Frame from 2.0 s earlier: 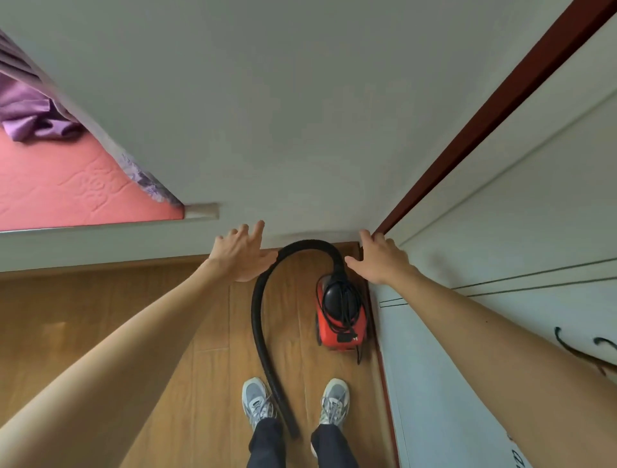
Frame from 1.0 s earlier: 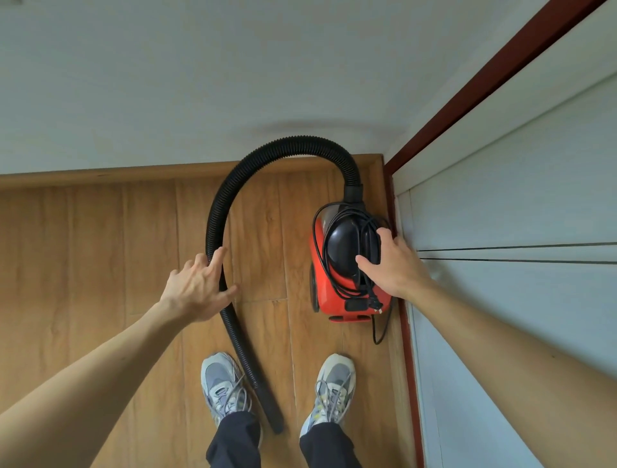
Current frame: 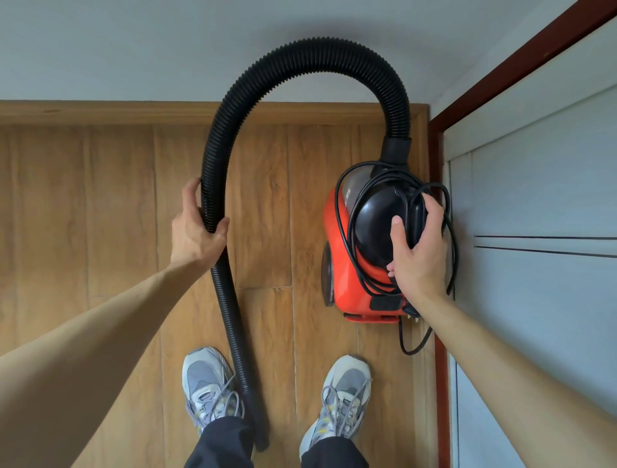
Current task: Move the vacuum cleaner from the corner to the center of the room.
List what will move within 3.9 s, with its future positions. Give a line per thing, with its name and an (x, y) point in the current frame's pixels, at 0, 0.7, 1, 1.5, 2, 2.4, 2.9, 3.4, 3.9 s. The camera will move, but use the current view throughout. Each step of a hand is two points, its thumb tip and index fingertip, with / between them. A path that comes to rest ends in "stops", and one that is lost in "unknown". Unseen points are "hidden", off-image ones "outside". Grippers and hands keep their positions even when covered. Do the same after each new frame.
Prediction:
red and black vacuum cleaner: (376, 246) (366, 259) (344, 271) (142, 366) hidden hidden hidden hidden hidden
left hand: (224, 218)/(200, 178) (185, 219)/(143, 169) (77, 231)/outside unknown
right hand: (398, 217)/(420, 194) (384, 213)/(408, 178) (355, 198)/(390, 150) unknown

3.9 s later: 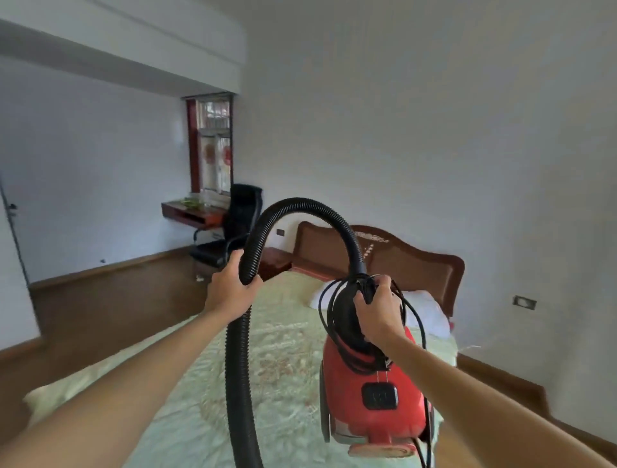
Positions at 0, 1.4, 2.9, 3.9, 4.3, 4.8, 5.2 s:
red and black vacuum cleaner: (368, 365) outside outside outside outside outside (47, 204)
left hand: (258, 274)/(247, 250) outside outside outside outside outside (15, 182)/(12, 176)
right hand: (359, 292)/(370, 285) outside outside outside outside (2, 186)/(8, 184) (54, 186)/(58, 185)

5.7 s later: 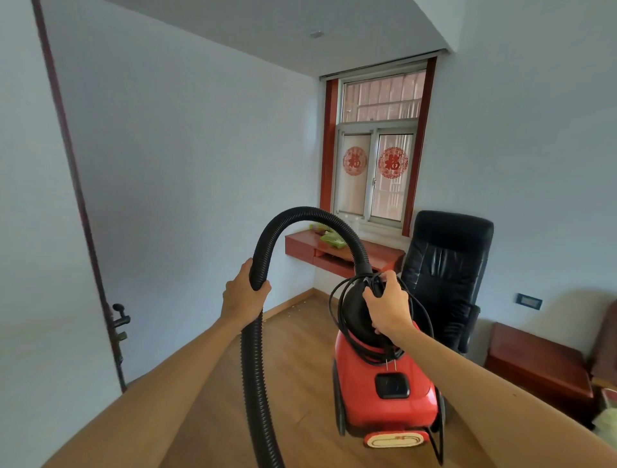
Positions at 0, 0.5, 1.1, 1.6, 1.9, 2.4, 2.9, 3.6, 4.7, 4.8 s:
red and black vacuum cleaner: (381, 360) (370, 305) (373, 270) (374, 263) (362, 272) (337, 294) (315, 316) (312, 354) (302, 366) (302, 366)
left hand: (269, 279)/(254, 257) (293, 249)/(284, 235) (314, 232)/(307, 221) (316, 236)/(307, 228) (305, 251)/(296, 243) (281, 281)/(271, 274) (265, 313)/(255, 308) (269, 360)/(261, 355) (264, 380)/(259, 373) (265, 382)/(259, 375)
right hand: (368, 289)/(375, 284) (363, 256)/(368, 253) (368, 237)/(372, 234) (363, 240)/(365, 237) (350, 253)/(351, 250) (323, 279)/(323, 276) (305, 305)/(305, 299) (304, 348)/(303, 343) (299, 368)/(299, 363) (299, 370)/(298, 365)

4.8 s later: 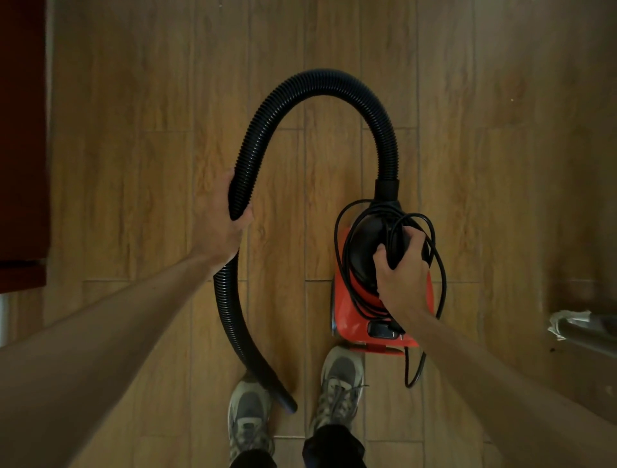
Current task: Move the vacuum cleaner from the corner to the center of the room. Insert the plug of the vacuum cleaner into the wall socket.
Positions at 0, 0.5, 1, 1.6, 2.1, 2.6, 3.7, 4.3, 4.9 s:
left hand: (251, 203)/(245, 171) (248, 217)/(229, 188) (245, 209)/(230, 182) unknown
right hand: (381, 245)/(394, 229) (376, 255)/(387, 237) (380, 278)/(412, 236) unknown

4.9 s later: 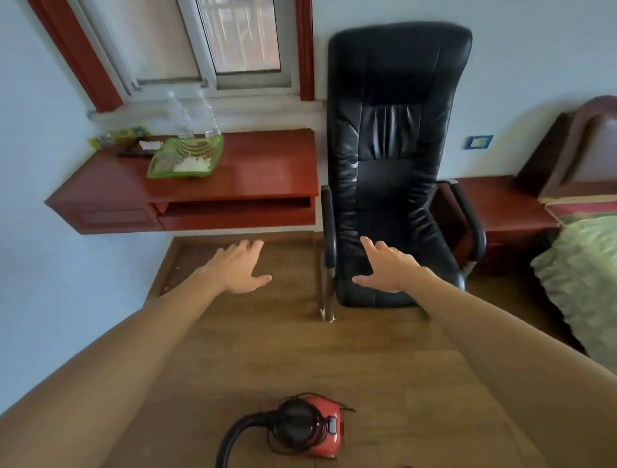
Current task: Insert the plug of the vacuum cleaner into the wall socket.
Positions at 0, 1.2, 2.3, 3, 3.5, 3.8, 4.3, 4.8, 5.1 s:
black power plug with cord: (327, 422) (327, 422) (333, 408) (383, 325) (472, 265) (578, 199) outside outside outside
left hand: (272, 275)/(259, 243) (283, 437)/(281, 412) (275, 407)/(283, 407) (332, 359)/(332, 362) (400, 303)/(398, 304) (471, 263)/(467, 263) outside outside outside
right hand: (352, 277)/(364, 234) (307, 448)/(323, 424) (329, 406)/(323, 416) (377, 325)/(373, 330) (463, 266)/(455, 273) (567, 200)/(560, 206) outside outside outside

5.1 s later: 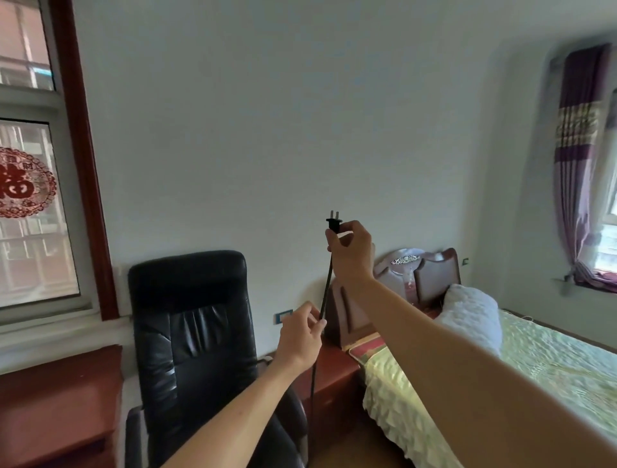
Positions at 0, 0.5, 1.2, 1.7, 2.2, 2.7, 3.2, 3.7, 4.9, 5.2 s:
black power plug with cord: (335, 223) (409, 221) (428, 222) (379, 217) (353, 228) (320, 256) (305, 286) (297, 303) (291, 311) (290, 310)
left hand: (323, 317)/(320, 320) (398, 298)/(398, 300) (417, 284)/(415, 284) (381, 264)/(378, 267) (352, 269)/(351, 265) (326, 290)/(326, 285) (313, 315)/(313, 311) (308, 329)/(307, 328) (302, 335)/(302, 332) (301, 335)/(302, 331)
right hand: (330, 229)/(335, 232) (405, 225)/(404, 225) (423, 227)/(421, 226) (377, 220)/(376, 220) (351, 231)/(350, 231) (317, 261)/(318, 262) (303, 293)/(304, 294) (296, 309)/(297, 312) (290, 318)/(292, 319) (290, 317)/(291, 318)

